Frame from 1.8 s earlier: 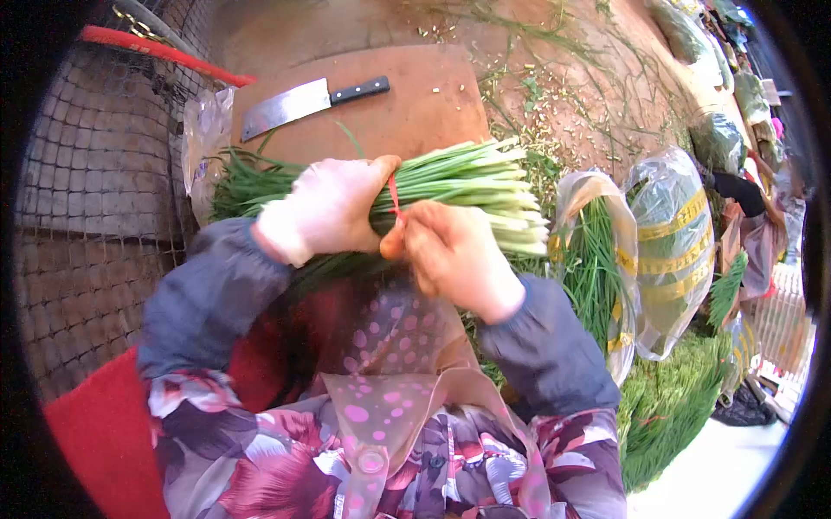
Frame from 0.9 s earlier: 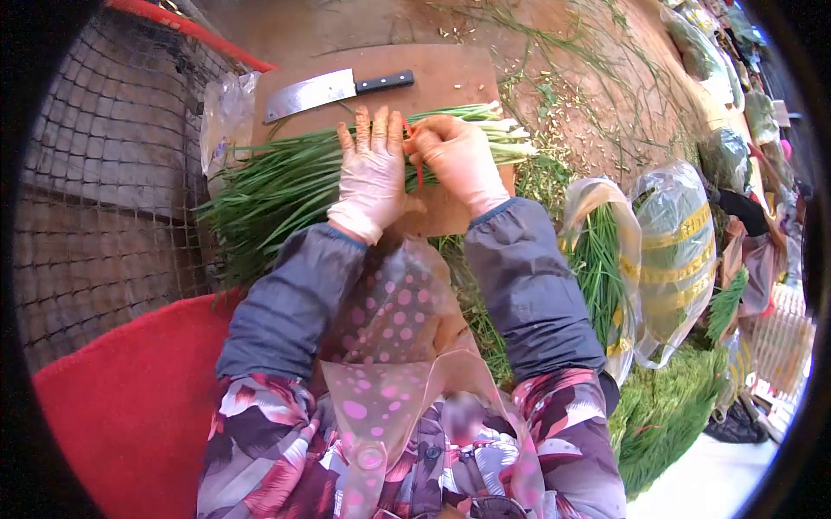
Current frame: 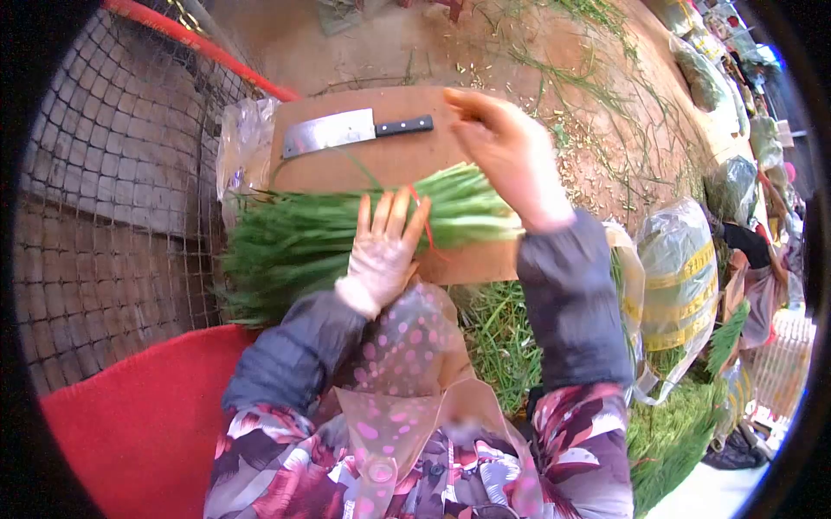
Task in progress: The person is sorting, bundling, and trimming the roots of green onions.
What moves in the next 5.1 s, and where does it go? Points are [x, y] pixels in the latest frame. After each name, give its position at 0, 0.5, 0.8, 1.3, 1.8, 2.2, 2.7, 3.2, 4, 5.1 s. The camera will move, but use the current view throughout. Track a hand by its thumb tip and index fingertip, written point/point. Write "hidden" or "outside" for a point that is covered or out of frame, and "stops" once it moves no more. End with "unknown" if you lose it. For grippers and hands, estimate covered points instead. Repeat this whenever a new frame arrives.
green onion bundle with red tie: [377, 227] [423, 221] [436, 241] [443, 234] [427, 231] [428, 230] [432, 222] [437, 230] [404, 228] [373, 238]
cleaver with black handle: [353, 130] [426, 122] [648, 213] [561, 262] [537, 253] [520, 227] [512, 198] [540, 203] [481, 210] [362, 149]
left hand: [417, 268]/[426, 211] [442, 236]/[438, 161] [464, 259]/[465, 190] [472, 250]/[503, 194] [491, 248]/[495, 199] [490, 242]/[492, 204] [493, 237]/[497, 198] [439, 265]/[456, 169] [402, 263]/[404, 194] [376, 268]/[379, 203]
right hand: [444, 134]/[442, 99] [490, 150]/[483, 118] [598, 263]/[605, 246] [547, 326]/[561, 299] [544, 319]/[555, 293] [531, 279]/[532, 275] [520, 257]/[521, 250] [548, 245]/[546, 239] [508, 253]/[508, 241] [437, 135]/[437, 134]

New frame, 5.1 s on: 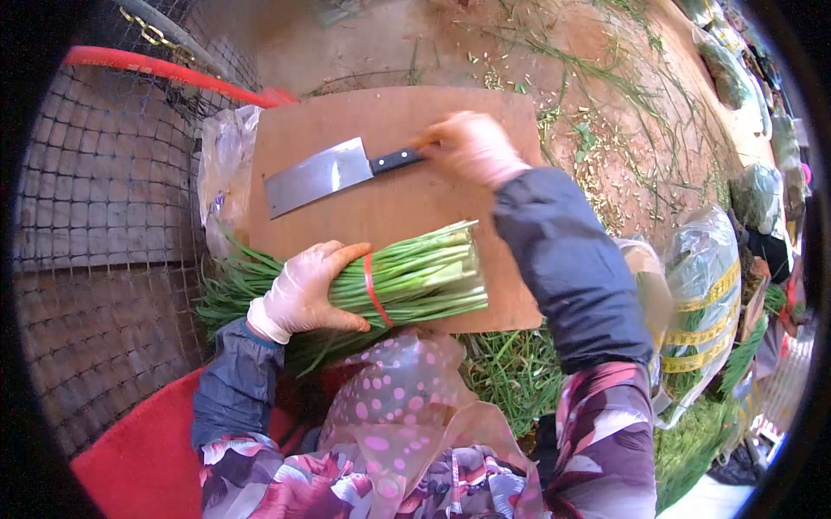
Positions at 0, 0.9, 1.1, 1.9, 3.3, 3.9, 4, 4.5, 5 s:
green onion bundle with red tie: [357, 288] [381, 418] [421, 414] [467, 437] outside outside outside outside [648, 517]
cleaver with black handle: [344, 170] [365, 161] stops
left hand: [361, 325]/[364, 244] [348, 462]/[371, 375] [382, 434]/[410, 374] [450, 460]/[470, 394] outside outside outside [555, 469]/[574, 449] [658, 517]/[652, 507]
right hand: [438, 151]/[439, 147] [598, 405]/[603, 380] [562, 518]/[630, 480] outside/[494, 517] outside outside unknown

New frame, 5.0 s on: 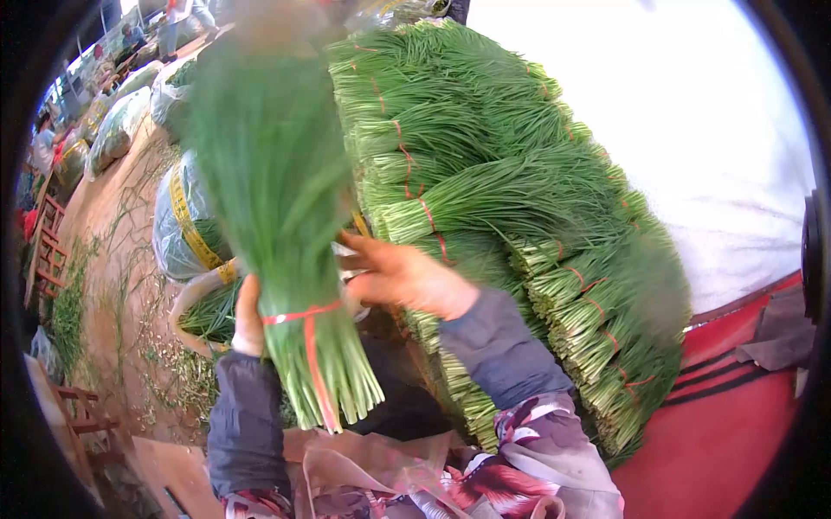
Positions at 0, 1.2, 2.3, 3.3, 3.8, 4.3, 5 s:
green onion bundle with red tie: [288, 253] [206, 358] [247, 279] [440, 187] [420, 176] [431, 176] [434, 179]
green onion bundle with red tie: [474, 201] [582, 107] [513, 137] hidden hidden hidden hidden
left hand: [231, 290]/[264, 271] [188, 394]/[204, 373] [242, 316]/[240, 267] [236, 417]/[239, 411] [240, 423]/[241, 417] [245, 426]/[245, 421] [251, 430]/[249, 421]
right hand: [387, 260]/[386, 226] [615, 115]/[607, 113] [302, 293]/[284, 259] [446, 180]/[441, 201] [420, 205]/[428, 168] [433, 185]/[410, 164] [420, 189]/[424, 171]

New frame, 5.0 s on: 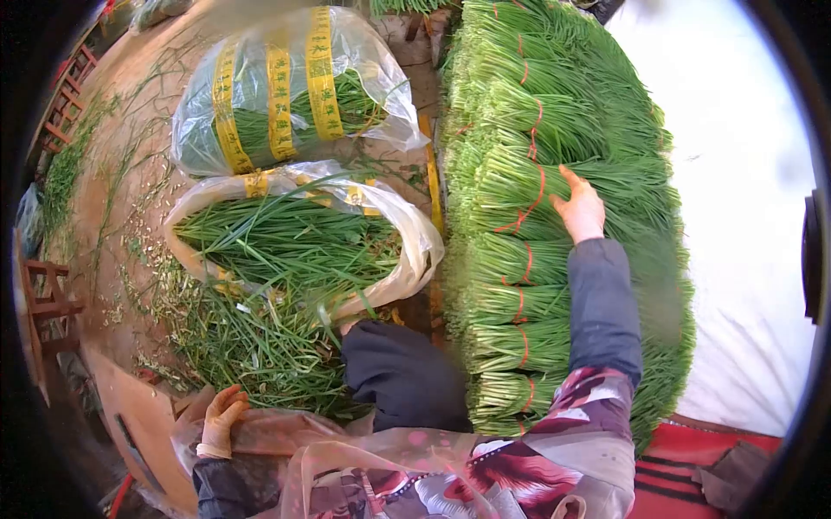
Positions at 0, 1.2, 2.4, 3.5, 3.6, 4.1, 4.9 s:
left hand: [240, 404]/[237, 387] [241, 412]/[236, 392] [234, 429]/[229, 412] [268, 488]/[269, 487] [262, 483]/[263, 484] [254, 488]/[252, 488] [123, 406]/[119, 405]
right hand: [546, 195]/[557, 176] [472, 199]/[476, 203] [535, 188]/[568, 184] [245, 403]/[243, 390] [254, 408]/[252, 397] [264, 414]/[264, 404] [278, 395]/[282, 380]

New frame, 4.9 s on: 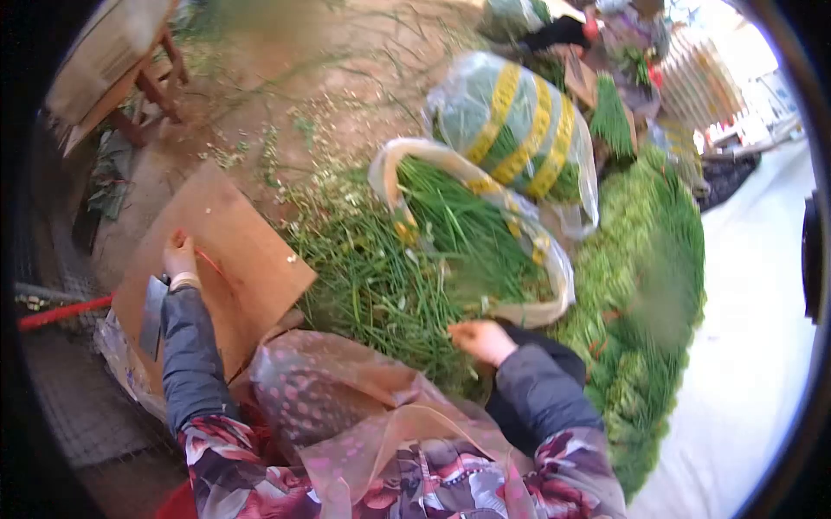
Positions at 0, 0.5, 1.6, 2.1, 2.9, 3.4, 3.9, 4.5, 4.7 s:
red plastic tie string: [216, 270] [224, 286] stops
loose bunch of untrimmed green onions: hidden hidden [421, 182] [446, 194] [422, 244] [398, 246] [435, 234] [427, 204] [408, 174]
open plastic bag of green onions: [470, 234] [470, 234] [459, 219] [451, 208] [445, 205] [445, 205] [445, 205] [468, 228] [482, 236]
left hand: [188, 235]/[179, 229] [281, 213]/[279, 182] [411, 211]/[411, 204] [395, 156]/[387, 147] [398, 234]/[393, 226] [389, 230]/[382, 219] [443, 253]/[406, 199] [366, 173]/[353, 154] [365, 129]/[341, 86]
right hand: [455, 337]/[453, 330] [468, 238]/[475, 213] [403, 180]/[417, 153] [455, 209]/[462, 178] [411, 203]/[414, 179] [406, 209]/[414, 176] [443, 247]/[436, 213] [528, 291]/[522, 277] [550, 278]/[553, 255]

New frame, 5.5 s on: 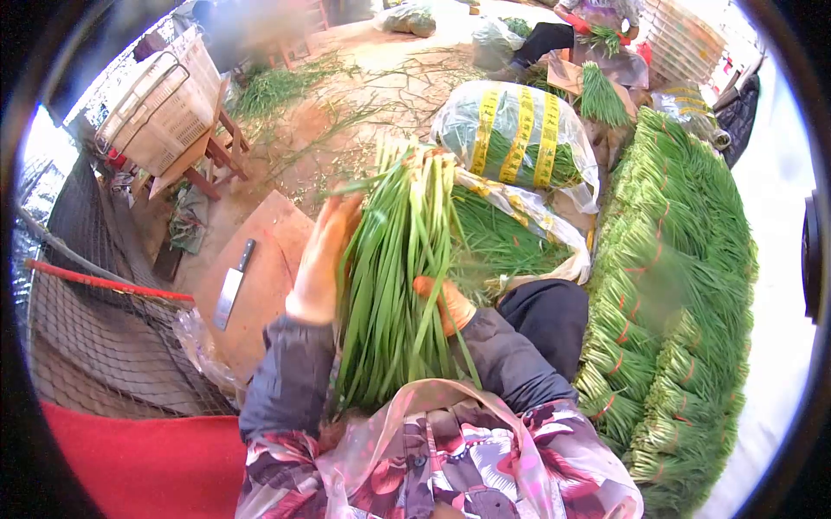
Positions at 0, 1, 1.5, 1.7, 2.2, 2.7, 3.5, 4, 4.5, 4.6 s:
loose bunch of untrimmed green onions: [396, 272] [344, 259] [320, 263] [296, 288] [311, 323] [329, 330] [317, 327] [320, 347] [315, 354] [316, 354]
left hand: [343, 243]/[343, 207] [323, 335]/[322, 290] [299, 336]/[299, 300] [275, 354]/[274, 322] [313, 370]/[302, 347] [294, 383]/[284, 361] [267, 350]/[272, 330] [277, 366]/[285, 347] stops
right hand: [418, 275]/[397, 262] [459, 255]/[427, 247] [377, 272]/[367, 274] [495, 212]/[484, 214] [338, 339]/[324, 304] [478, 199]/[476, 204] [446, 252]/[444, 249] [419, 279]/[422, 273] [351, 315]/[345, 306] [359, 302]/[354, 296]

